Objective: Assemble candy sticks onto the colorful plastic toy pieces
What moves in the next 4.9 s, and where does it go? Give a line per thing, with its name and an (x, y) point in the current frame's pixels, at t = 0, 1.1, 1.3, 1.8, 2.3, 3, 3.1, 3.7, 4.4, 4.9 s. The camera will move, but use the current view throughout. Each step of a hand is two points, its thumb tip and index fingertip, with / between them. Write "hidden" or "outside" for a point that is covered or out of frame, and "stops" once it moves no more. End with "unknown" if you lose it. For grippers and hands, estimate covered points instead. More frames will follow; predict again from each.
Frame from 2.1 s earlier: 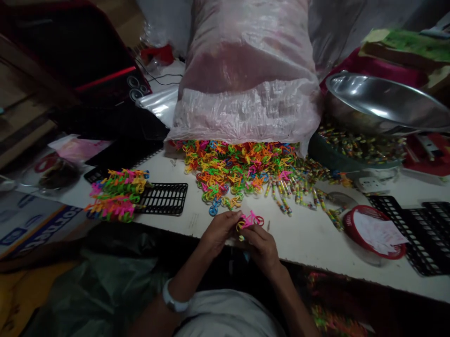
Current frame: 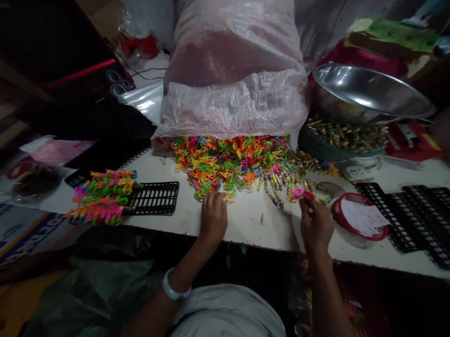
pink toy bicycle with red wheel: (298, 193) (310, 174) stops
yellow toy bicycle with green wheels: (226, 197) (229, 198) (229, 198) (231, 201) (227, 201) (238, 209) (234, 209) (224, 208) (232, 213) (232, 213)
bunch of candy sticks: hidden hidden hidden (262, 200) (252, 206) (263, 215) (259, 219) (246, 214) (245, 219) (246, 223)
left hand: (226, 203)/(229, 196) (224, 203)/(225, 196) (225, 204)/(225, 197) (230, 205)/(227, 202) (227, 204)/(227, 198) (238, 208)/(236, 204) (234, 206)/(235, 206) (226, 207)/(226, 205) (232, 210)/(228, 216) (231, 210)/(228, 218)
right hand: (300, 205)/(300, 200) (308, 196)/(315, 190) (300, 193)/(304, 186) (271, 191)/(269, 181) (254, 207)/(248, 202) (251, 206)/(251, 211) (247, 211)/(247, 215) (239, 217)/(240, 210) (244, 220)/(236, 210) (241, 219)/(238, 213)

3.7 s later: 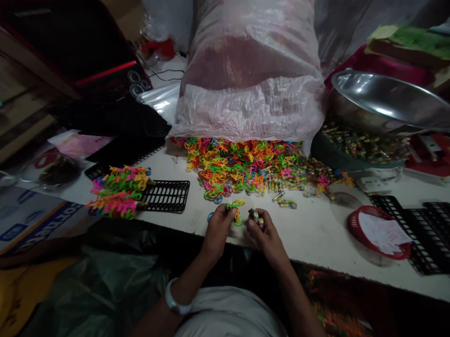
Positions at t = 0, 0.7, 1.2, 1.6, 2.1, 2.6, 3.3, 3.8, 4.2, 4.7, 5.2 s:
yellow toy bicycle with green wheels: (236, 211) (243, 216) (243, 216) (240, 214) (243, 216) (249, 215) (280, 188) hidden hidden hidden hidden
green toy bicycle with red wheels: hidden hidden hidden hidden hidden hidden (219, 189) (235, 208) (238, 213) stops
bunch of candy sticks: (257, 218) (255, 223) (256, 227) (251, 233) (258, 224) (261, 231) (250, 210) (248, 217) (260, 208) (250, 225) (248, 226)
left hand: (237, 209)/(237, 208) (242, 213)/(238, 219) (242, 213)/(238, 220) (239, 212)/(236, 218) (242, 213)/(237, 220) (247, 215)/(246, 220) (222, 191)/(222, 182) (235, 205)/(234, 201) (238, 209)/(239, 212) stops
right hand: (250, 220)/(250, 213) (253, 224)/(246, 213) (251, 223)/(247, 216) (248, 228)/(245, 220) (250, 221)/(250, 216) (256, 225)/(254, 218) (241, 208)/(240, 202) (239, 213)/(238, 214) (253, 211)/(251, 203) (246, 224)/(240, 217) (244, 225)/(239, 217)

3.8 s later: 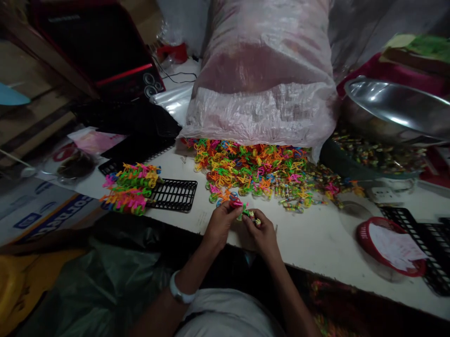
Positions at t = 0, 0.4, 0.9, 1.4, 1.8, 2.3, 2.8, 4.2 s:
green toy bicycle with red wheels: (243, 210) (246, 215) (246, 217) (247, 216) (249, 216) (254, 221) (302, 193) hidden
orange toy bicycle with blue wheels: (224, 197) (224, 197) (224, 197) (224, 197) (224, 197) (224, 197) (231, 197) (279, 208)
bunch of candy sticks: (255, 220) (268, 212) (257, 228) (254, 229) (255, 228) (263, 230) (259, 220) (289, 212)
left hand: (243, 206)/(242, 203) (246, 211)/(246, 213) (246, 209)/(243, 213) (246, 210)/(243, 213) (246, 211)/(244, 214) (249, 214)/(249, 217) (229, 198)/(228, 194) (236, 203)/(236, 196)
right hand: (247, 215)/(245, 215) (261, 214)/(259, 206) (253, 227)/(247, 219) (250, 228)/(245, 219) (252, 227)/(248, 219) (257, 228)/(254, 226) (256, 216)/(258, 206) (280, 217)/(288, 205)

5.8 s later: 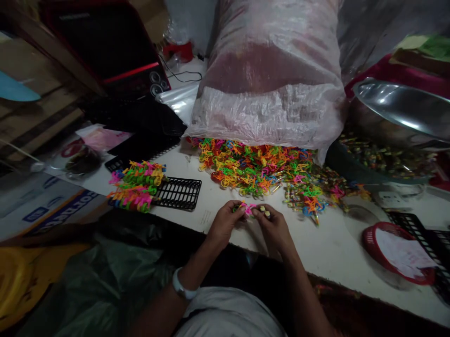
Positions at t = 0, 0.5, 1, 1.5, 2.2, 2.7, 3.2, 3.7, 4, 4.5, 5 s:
pink toy bicycle with green wheels: (247, 209) (261, 211) (258, 211) (255, 212) (251, 232) (253, 227) (253, 226) (254, 228) (261, 222) (292, 196) (292, 196)
bunch of candy sticks: (264, 211) (280, 220) (278, 219) (275, 218) (269, 238) (269, 238) (265, 243) (266, 241) (278, 233) (263, 202) (262, 207)
left hand: (246, 206)/(245, 204) (214, 215)/(223, 211) (98, 161)/(101, 154) (112, 167)/(114, 158) (251, 226)/(250, 222) (252, 226)/(249, 226) (249, 225)/(251, 229) (246, 226)/(250, 231) (251, 221)/(254, 221) (253, 195)/(255, 185) (240, 203)/(241, 201)
right hand: (257, 209)/(255, 208) (267, 215)/(268, 215) unknown

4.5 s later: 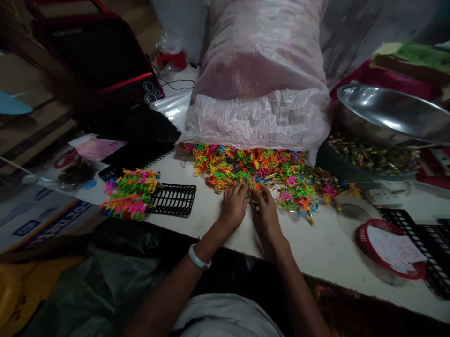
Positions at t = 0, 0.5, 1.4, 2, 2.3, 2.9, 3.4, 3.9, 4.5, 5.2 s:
orange toy bicycle with blue and yellow wheels: hidden hidden (239, 216) (244, 222) (248, 228) (313, 203) (313, 203) (313, 203) hidden hidden
green toy bicycle with blue wheel: hidden hidden hidden hidden hidden (235, 196) (247, 208) (250, 218) hidden hidden
pink toy bicycle with green and orange wheels: hidden hidden hidden hidden hidden hidden hidden hidden (237, 186) (243, 197)
bunch of candy sticks: (257, 204) (257, 210) (254, 225) (253, 228) (263, 234) hidden hidden hidden hidden hidden
wrapped candy stick: hidden hidden hidden hidden hidden (269, 188) (256, 215) (262, 228) hidden hidden
wrapped candy stick: hidden hidden hidden hidden hidden hidden hidden hidden (273, 184) (255, 203)
left hand: (247, 198)/(249, 188) (235, 207)/(235, 204) (241, 218)/(240, 221) (241, 223)/(244, 224) (243, 227)/(245, 233) (247, 203)/(244, 201) (244, 209)/(246, 208) (248, 218)/(249, 221) (239, 187)/(241, 184) (235, 193)/(238, 188)
right hand: (254, 204)/(251, 189) (251, 208)/(255, 195) (253, 229)/(254, 217) (254, 230)/(248, 223) (254, 233)/(253, 230) (267, 196)/(262, 191) (256, 220)/(253, 212) (255, 225)/(254, 221) (270, 189)/(267, 183) (256, 200)/(253, 197)

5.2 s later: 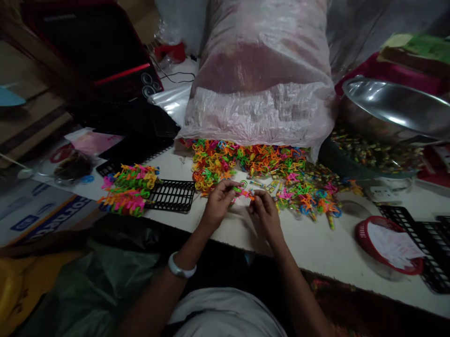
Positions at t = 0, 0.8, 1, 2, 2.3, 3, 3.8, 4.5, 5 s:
pink toy bicycle with green and orange wheels: (244, 193) (239, 203) (238, 205) (266, 205) hidden hidden hidden hidden hidden
pink toy bicycle with green and purple wheels: hidden (239, 186) (239, 186) (239, 186) (235, 179) (250, 202) (245, 208) (247, 218) (274, 207)
wrapped candy stick: (256, 199) (247, 213) (252, 216) (283, 210) hidden hidden hidden hidden hidden
wrapped candy stick: (259, 184) (259, 184) (259, 184) (259, 184) (258, 184) (259, 201) (257, 217) (257, 220) (287, 208)
left hand: (236, 189)/(239, 184) (245, 206)/(246, 201) (241, 206)/(243, 202) (248, 207)/(250, 195) (240, 184)/(240, 185) (250, 204)/(249, 201) (243, 205)/(245, 206) (245, 213)/(246, 216) (262, 204)/(265, 202)
right hand: (257, 196)/(254, 194) (246, 214)/(245, 211) (253, 215)/(251, 211) (283, 211)/(280, 206) (268, 189)/(264, 184) (260, 206)/(259, 203) (257, 217)/(256, 212) (256, 221)/(251, 219) (290, 208)/(284, 205)

